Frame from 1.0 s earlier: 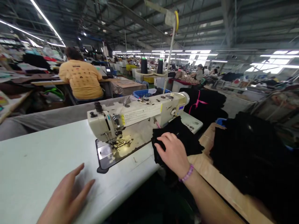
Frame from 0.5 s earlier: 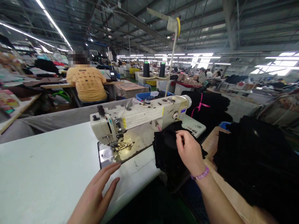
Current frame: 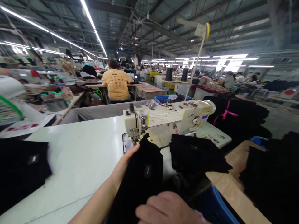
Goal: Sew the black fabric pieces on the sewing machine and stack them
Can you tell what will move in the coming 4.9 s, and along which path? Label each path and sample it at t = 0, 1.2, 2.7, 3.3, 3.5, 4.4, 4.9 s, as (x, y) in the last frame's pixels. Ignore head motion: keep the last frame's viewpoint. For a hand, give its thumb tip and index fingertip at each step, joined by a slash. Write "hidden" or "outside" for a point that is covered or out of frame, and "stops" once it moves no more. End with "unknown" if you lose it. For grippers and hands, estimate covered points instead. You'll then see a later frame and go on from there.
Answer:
black fabric piece with label: (140, 177) (142, 200) (137, 195) (144, 197) (142, 195) (121, 191) (123, 189)
left hand: (143, 148)/(152, 156) (138, 161)/(137, 170) (138, 165)/(134, 167) (140, 159)/(138, 162) (134, 155)/(136, 155) (103, 151)/(105, 152) (94, 158)/(93, 156)
right hand: outside (141, 174)/(154, 175) (140, 173)/(149, 172) (139, 167)/(144, 162) (143, 159)/(146, 159) (148, 169)/(157, 167) (149, 158)/(152, 162)

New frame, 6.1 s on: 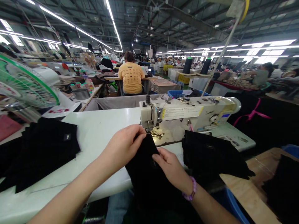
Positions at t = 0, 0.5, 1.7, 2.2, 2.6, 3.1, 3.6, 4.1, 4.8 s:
black fabric piece with label: (147, 171) (142, 169) (142, 164) (141, 164) (141, 164) (141, 163) (143, 162) (140, 160) (135, 160)
left hand: (145, 135)/(144, 140) (144, 137)/(143, 140) (145, 136)/(144, 138) (145, 134)/(144, 138) (145, 133)/(144, 137) (145, 133)/(144, 136) (142, 137)/(141, 133) (135, 201)/(130, 198) (123, 195)/(127, 201)
right hand: (150, 155)/(149, 158) (149, 158)/(146, 151) (142, 156)/(148, 147) (143, 156)/(146, 144) (142, 156)/(146, 144) (142, 155)/(146, 143) (149, 154)/(148, 147) (138, 188)/(131, 187) (135, 188)/(125, 189)

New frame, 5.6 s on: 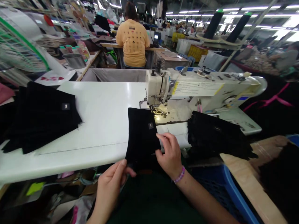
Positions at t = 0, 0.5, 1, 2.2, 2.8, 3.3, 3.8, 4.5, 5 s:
black fabric piece with label: (143, 137) (143, 138) (143, 135) (139, 125) (138, 113) (137, 106) (135, 105) (131, 120) hidden
left hand: (127, 161)/(132, 174) (134, 162)/(136, 178) (155, 154)/(156, 151) (152, 126)/(154, 120) (152, 126)/(153, 125) (150, 116)/(150, 117) (148, 114)/(150, 111) (123, 112)/(118, 113) unknown
right hand: (160, 147)/(155, 138) (163, 144)/(162, 153) (161, 145)/(160, 153) (158, 138)/(155, 140) (155, 125)/(152, 125) (154, 118)/(151, 118) (154, 128)/(152, 122) (195, 136)/(194, 129) (204, 141)/(199, 135)

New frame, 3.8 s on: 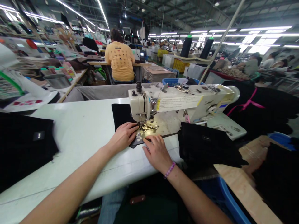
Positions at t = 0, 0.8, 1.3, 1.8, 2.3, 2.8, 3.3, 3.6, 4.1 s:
black fabric piece with label: (124, 122) (121, 139) hidden hidden hidden (2, 156) stops
black fabric piece with label: (208, 144) (208, 144) (208, 144) (208, 144) (208, 139) (160, 155) (153, 176) (147, 177) (147, 179)
left hand: (137, 132)/(139, 128) (109, 133)/(105, 135) unknown
right hand: (144, 147)/(142, 141) (187, 153)/(185, 143) (196, 157)/(191, 150) (194, 145)/(192, 144) (204, 146)/(198, 142) (182, 154)/(177, 152) (126, 160)/(141, 143) (143, 149)/(144, 142) (145, 146)/(147, 140)

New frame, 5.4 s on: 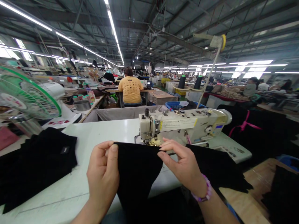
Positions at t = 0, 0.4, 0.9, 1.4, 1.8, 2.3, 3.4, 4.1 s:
black fabric piece with label: (136, 174) (143, 172) (146, 169) (157, 180) (143, 178) (141, 185) (141, 180) (140, 175)
left hand: (115, 146)/(115, 146) (119, 146)/(120, 148) (121, 148)/(120, 149) (150, 151)/(154, 155) (139, 139)/(138, 142) (143, 150)/(143, 153) (144, 145)/(143, 148) (127, 194)/(124, 190)
right hand: (160, 153)/(160, 156) (161, 148)/(161, 149) (162, 145)/(165, 143) (152, 157)/(153, 157) (148, 170)/(147, 175) (147, 164)/(148, 158) (146, 160)/(146, 153) (156, 187)/(145, 175)

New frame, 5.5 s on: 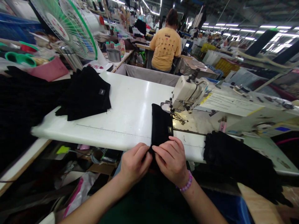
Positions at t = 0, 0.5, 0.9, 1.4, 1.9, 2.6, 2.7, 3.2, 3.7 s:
black fabric piece with label: (162, 129) (161, 130) (160, 133) (161, 138) (161, 137) (163, 135) (165, 134) (161, 132) (161, 121)
left hand: (148, 151)/(151, 154) (147, 152)/(151, 156) (144, 149)/(140, 164) (147, 156)/(145, 167) (143, 154)/(142, 158) (172, 156)/(175, 153) (173, 153)/(174, 153) (171, 140)/(175, 133) (171, 128)/(173, 122)
right hand: (158, 151)/(153, 149) (155, 154)/(149, 149) (163, 151)/(154, 145) (175, 155)/(172, 160) (176, 151)/(175, 159) (183, 152)/(178, 151) (181, 155)/(179, 149) (177, 155)/(172, 155) (175, 140)/(172, 140)

